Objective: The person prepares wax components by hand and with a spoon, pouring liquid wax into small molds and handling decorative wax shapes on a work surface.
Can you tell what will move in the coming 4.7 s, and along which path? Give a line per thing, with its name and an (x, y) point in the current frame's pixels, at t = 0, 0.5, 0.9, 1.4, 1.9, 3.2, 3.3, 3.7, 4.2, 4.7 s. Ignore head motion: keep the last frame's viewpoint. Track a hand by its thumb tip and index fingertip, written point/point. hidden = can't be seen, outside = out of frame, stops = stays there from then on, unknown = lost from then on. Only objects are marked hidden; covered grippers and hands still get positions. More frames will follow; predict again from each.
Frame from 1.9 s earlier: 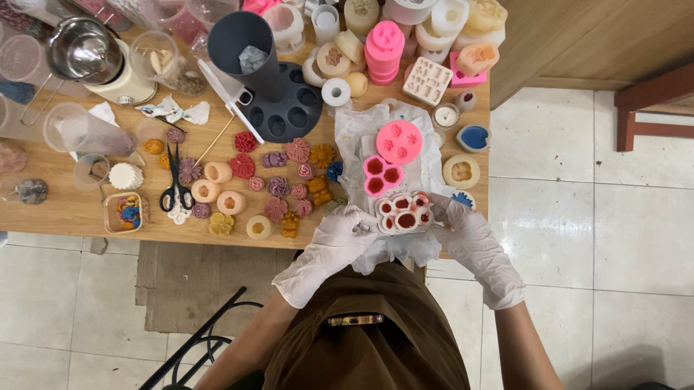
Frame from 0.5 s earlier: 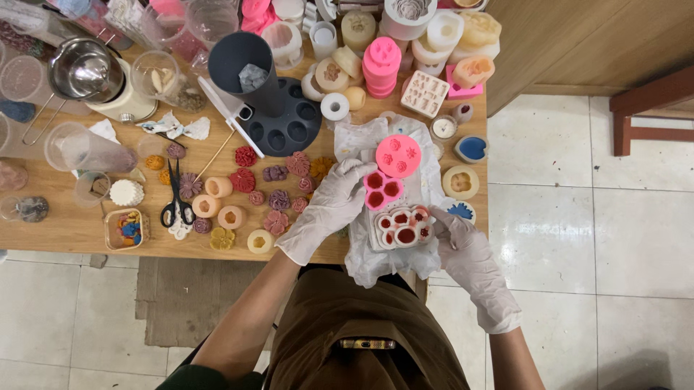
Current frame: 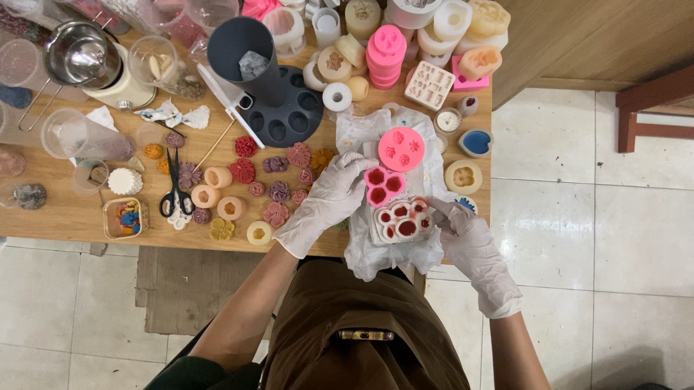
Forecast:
steel melting pot: (80, 54) (80, 54) (80, 54) (80, 54) (80, 54) (79, 46) (81, 48) (23, 19) (103, 65) (252, 109)
small metal spoon: hidden hidden hidden hidden hidden (99, 61) (99, 61) (49, 34) (103, 85) (255, 121)
left hand: (362, 184)/(375, 167) (361, 184)/(376, 169) (360, 180)/(378, 167) (363, 164)/(381, 145) (293, 177)/(308, 157) (81, 90)/(82, 90) (88, 94)/(86, 93) (43, 76)/(33, 76) (79, 132)/(66, 122) (212, 179)/(195, 166)
right hand: (450, 228)/(429, 199) (450, 233)/(429, 201) (455, 171)/(427, 133) (442, 170)/(415, 127) (423, 148)/(418, 125) (197, 163)/(195, 146) (186, 160)/(183, 143) (152, 159)/(156, 139) (106, 112)/(142, 125) (308, 138)/(320, 124)

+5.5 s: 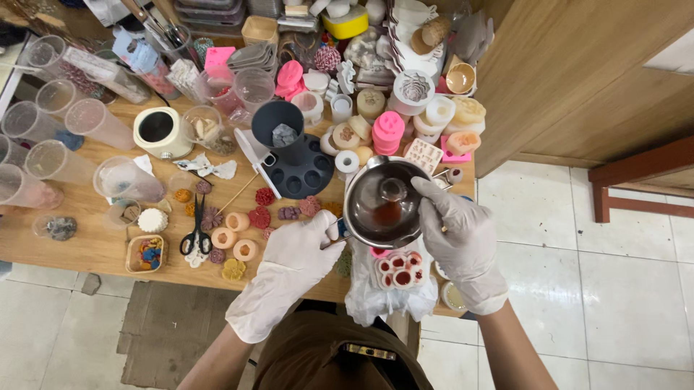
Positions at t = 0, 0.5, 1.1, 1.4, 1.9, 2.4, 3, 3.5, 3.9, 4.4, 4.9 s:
steel melting pot: (388, 203) (387, 189) (335, 163) (314, 163) (314, 162) (314, 165) (309, 159) (316, 163) (336, 163) (357, 167) (347, 162)
small metal spoon: (394, 190) (384, 207) (411, 195) (399, 204) (400, 204) (411, 196) (391, 192) (385, 190) (389, 182) (368, 176) (392, 185)
left hand: (343, 243)/(329, 237) (344, 231)/(333, 224) (303, 206)/(293, 199) (285, 207)/(273, 202) (284, 208)/(273, 203) (286, 210)/(273, 205) (281, 208)/(269, 203) (287, 211)/(275, 205) (306, 209)/(295, 200) (325, 209)/(315, 203) (319, 204)/(308, 197)
right hand: (424, 200)/(419, 182) (426, 190)/(416, 187) (466, 189)/(455, 184) (440, 203)/(434, 199) (434, 212)/(428, 202) (464, 196)/(456, 192) (426, 199)/(420, 191) (406, 211)/(399, 196) (447, 197)/(441, 187) (389, 183)/(382, 168) (441, 182)/(432, 179)

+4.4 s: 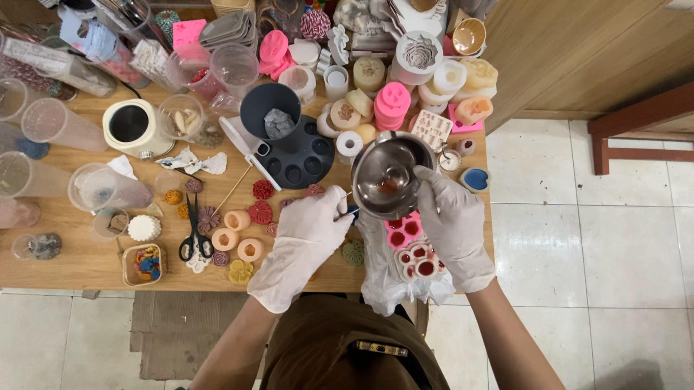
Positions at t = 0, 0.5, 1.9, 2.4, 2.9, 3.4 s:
steel melting pot: (393, 175) (375, 168) (350, 165) (350, 166) (351, 166) (376, 174)
small metal spoon: (397, 177) (419, 180) (424, 182) (418, 185) (421, 185) (392, 164)
left hand: (351, 217)/(339, 212) (341, 209)/(328, 204) (320, 213)/(306, 208) (321, 214)/(306, 209) (321, 214)/(307, 210) (337, 217)/(324, 212)
right hand: (423, 184)/(415, 169) (479, 175)/(467, 172) (487, 174)/(475, 173) (451, 198)/(449, 188) (479, 188)/(472, 181) (435, 170)/(427, 159)

